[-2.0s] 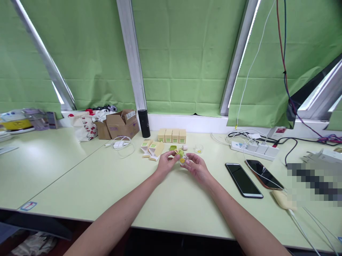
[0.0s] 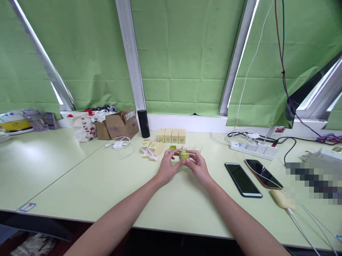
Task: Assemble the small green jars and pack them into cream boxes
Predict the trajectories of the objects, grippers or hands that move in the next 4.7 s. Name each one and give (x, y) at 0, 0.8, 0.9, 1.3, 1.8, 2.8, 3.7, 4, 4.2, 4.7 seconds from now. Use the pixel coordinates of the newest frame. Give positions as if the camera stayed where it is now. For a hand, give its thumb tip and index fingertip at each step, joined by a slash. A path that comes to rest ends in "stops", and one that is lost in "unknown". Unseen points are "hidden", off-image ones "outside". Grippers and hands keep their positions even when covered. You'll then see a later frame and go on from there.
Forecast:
small jar with green lid: (184, 156) (188, 155) (188, 155) (186, 155) (182, 157) (180, 164) stops
small cream cardboard box: (156, 149) (156, 149) (156, 149) (156, 149) (156, 149) (156, 149) (156, 147) (159, 146) (167, 143) (193, 148)
left hand: (185, 161)/(182, 152) (183, 161)/(183, 153) (183, 160)/(182, 153) (184, 161)/(181, 149) (185, 162)/(182, 151) (180, 169)/(182, 160) (160, 155)/(160, 157) (161, 153)/(165, 153) (168, 152)/(173, 148) (181, 166)/(191, 162)
right hand: (186, 159)/(187, 153) (194, 154)/(191, 151) (193, 154)/(192, 151) (190, 157)/(192, 150) (188, 159)/(192, 149) (194, 156)/(196, 152) (193, 156)/(195, 152) (192, 156)/(194, 152) (191, 154)/(192, 153) (192, 152)/(192, 150)

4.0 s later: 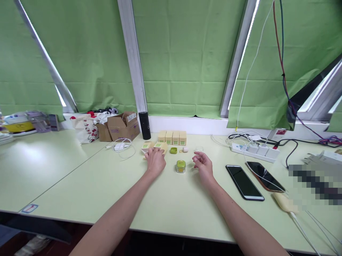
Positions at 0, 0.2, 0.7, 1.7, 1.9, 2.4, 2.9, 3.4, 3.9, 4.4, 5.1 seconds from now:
small cream cardboard box: (160, 148) (168, 145) (194, 150) (186, 161) (185, 160) (180, 158) (177, 149) (180, 152) (181, 153) (185, 154) (184, 155)
left hand: (162, 155)/(166, 154) (169, 154)/(174, 150) (182, 168)/(192, 164) (176, 162)/(180, 152) (175, 160)/(179, 154) (180, 161)/(177, 150) (173, 154)/(170, 143) (175, 153)/(172, 146) (175, 153)/(173, 148) (182, 162)/(182, 151) (181, 159)/(180, 152)
right hand: (193, 158)/(195, 154) (192, 156)/(193, 155) (193, 154)/(193, 152) (190, 167)/(189, 153) (189, 167)/(192, 150) (193, 162)/(192, 151) (191, 163)/(191, 151) (187, 165)/(184, 154) (187, 163)/(184, 155) (190, 161)/(189, 154) (188, 163)/(187, 154)

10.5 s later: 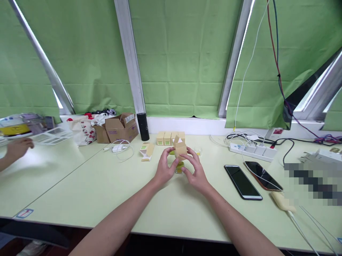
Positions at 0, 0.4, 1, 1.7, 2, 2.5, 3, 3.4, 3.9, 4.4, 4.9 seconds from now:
small jar with green lid: (180, 168) (180, 168) (179, 167) (190, 163) (190, 163) (189, 163) (190, 163) (193, 157) (187, 154) (184, 157) (184, 162)
small cream cardboard box: (180, 148) (174, 150) (172, 151) (177, 161) (178, 161) (177, 166) (178, 167) (179, 166) (181, 170) stops
left hand: (178, 158)/(174, 150) (176, 156)/(170, 149) (170, 154)/(166, 147) (173, 160)/(171, 153) (173, 156)/(175, 156) (173, 155)/(175, 155) (172, 158)/(175, 153) (171, 160)/(175, 153) (174, 160)/(178, 154) (175, 161)/(179, 154) (173, 164)/(178, 155)
right hand: (183, 167)/(180, 156) (185, 170)/(178, 157) (184, 171)/(180, 160) (194, 166)/(191, 159) (194, 167)/(190, 159) (193, 166)/(190, 159) (193, 166)/(190, 160) (194, 161)/(193, 154) (190, 160)/(191, 151) (188, 163)/(187, 153) (188, 168)/(185, 159)

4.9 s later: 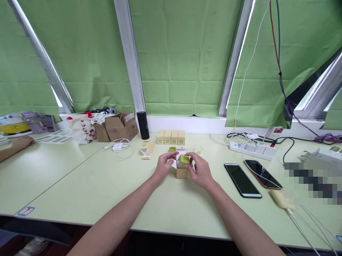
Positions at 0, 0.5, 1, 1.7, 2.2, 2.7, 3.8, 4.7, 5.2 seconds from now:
right hand: (188, 166)/(185, 158) (186, 170)/(184, 163) (185, 163)/(182, 164) (185, 163)/(182, 166) (194, 159)/(189, 157) (193, 160)/(191, 154) (191, 161)/(191, 154) (187, 161)/(189, 154) (186, 162)/(188, 154)

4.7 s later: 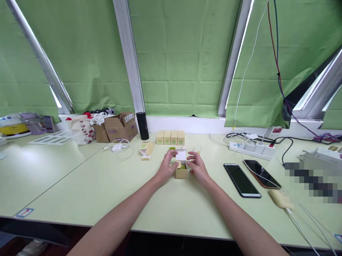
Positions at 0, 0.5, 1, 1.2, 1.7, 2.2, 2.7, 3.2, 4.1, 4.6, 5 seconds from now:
right hand: (187, 162)/(188, 154) (185, 162)/(188, 155) (184, 163)/(186, 155) (184, 164)/(185, 156) (184, 163)/(185, 155) (187, 162)/(186, 156) (186, 162)/(187, 162) (187, 166)/(187, 166) (186, 169)/(186, 168) (186, 165)/(187, 160) (186, 167)/(187, 160)

